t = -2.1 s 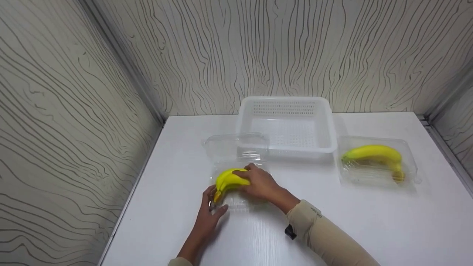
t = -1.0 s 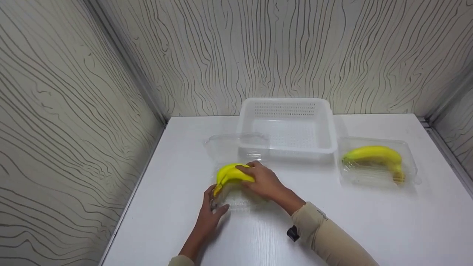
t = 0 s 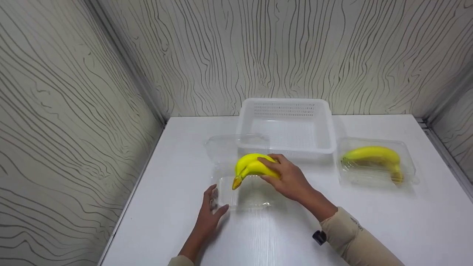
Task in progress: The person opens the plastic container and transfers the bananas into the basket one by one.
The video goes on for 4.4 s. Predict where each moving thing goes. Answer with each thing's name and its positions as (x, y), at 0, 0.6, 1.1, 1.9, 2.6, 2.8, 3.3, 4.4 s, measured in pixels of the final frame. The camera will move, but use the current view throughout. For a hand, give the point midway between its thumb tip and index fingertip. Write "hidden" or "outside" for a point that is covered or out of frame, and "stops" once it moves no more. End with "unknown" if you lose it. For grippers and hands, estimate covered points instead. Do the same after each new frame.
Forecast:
yellow banana bunch: (256, 164) (279, 166) (295, 156) (297, 127) (276, 118) (276, 118) (276, 127) (270, 127)
right hand: (265, 174) (287, 175) (306, 165) (305, 129) (284, 120) (284, 121) (285, 132) (278, 138)

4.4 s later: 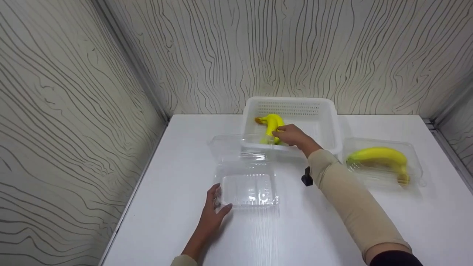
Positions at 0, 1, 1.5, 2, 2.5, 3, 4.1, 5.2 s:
clear plastic clamshell container: (245, 174) (245, 174) (245, 174) (245, 174) (244, 174) (244, 174) (227, 173) (211, 164)
left hand: (231, 199) (232, 199) (232, 199) (232, 199) (232, 199) (231, 198) (215, 197) (193, 187)
right hand: (282, 138) (296, 153) (295, 181) (283, 185) (277, 187) (276, 189) (258, 187) (236, 175)

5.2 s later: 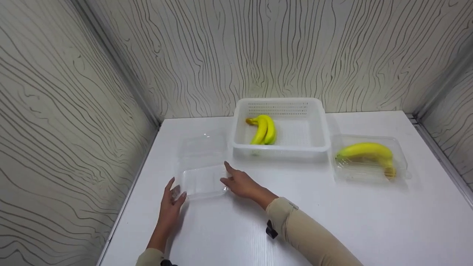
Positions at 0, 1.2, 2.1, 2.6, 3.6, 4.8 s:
clear plastic clamshell container: (203, 167) (200, 153) (201, 146) stops
left hand: (186, 191) (179, 182) (179, 170) (181, 174) (243, 197) (258, 192)
right hand: (229, 176) (224, 169) (223, 164) (232, 169) (321, 184) (399, 147)

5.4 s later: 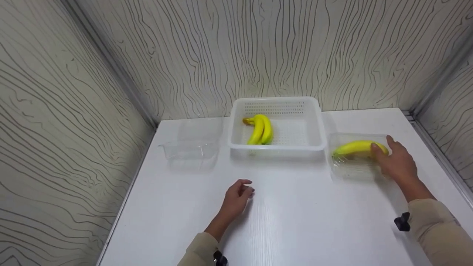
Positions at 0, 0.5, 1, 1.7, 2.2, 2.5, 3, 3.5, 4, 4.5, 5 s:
clear plastic clamshell container: (364, 157) (363, 159) (362, 165) (359, 172) (351, 177) (339, 183) (327, 190) (327, 192) (327, 192) (327, 192) (330, 192)
yellow banana: (362, 146) (362, 148) (362, 154) (360, 162) (352, 168) (341, 174) (329, 180) stops
left hand: (258, 191) (291, 178) (318, 168) (337, 180) (331, 180) (319, 182) (306, 189) (304, 190) (304, 191) (303, 189) (311, 191)
right hand: (389, 146) (389, 147) (390, 154) (388, 163) (379, 170) (367, 176) (354, 183) (354, 185) (354, 186) (364, 187) (362, 198)

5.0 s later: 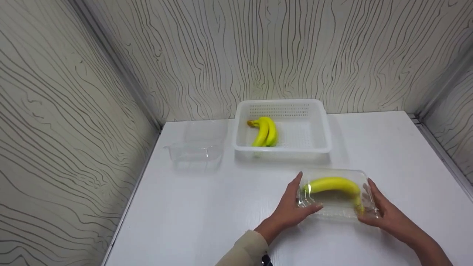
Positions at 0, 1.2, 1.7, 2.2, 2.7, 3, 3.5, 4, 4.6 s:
left hand: (317, 194) (330, 196) unknown

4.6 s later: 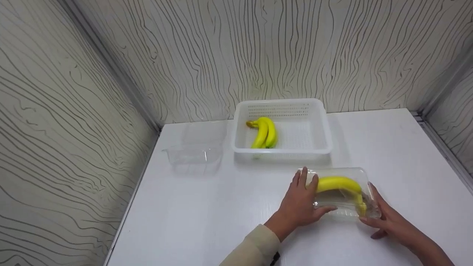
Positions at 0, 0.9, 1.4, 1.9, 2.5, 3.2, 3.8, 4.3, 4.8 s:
left hand: (331, 197) (340, 198) (339, 195) (340, 198) (332, 199) (331, 196) (330, 191) (330, 192) (326, 177)

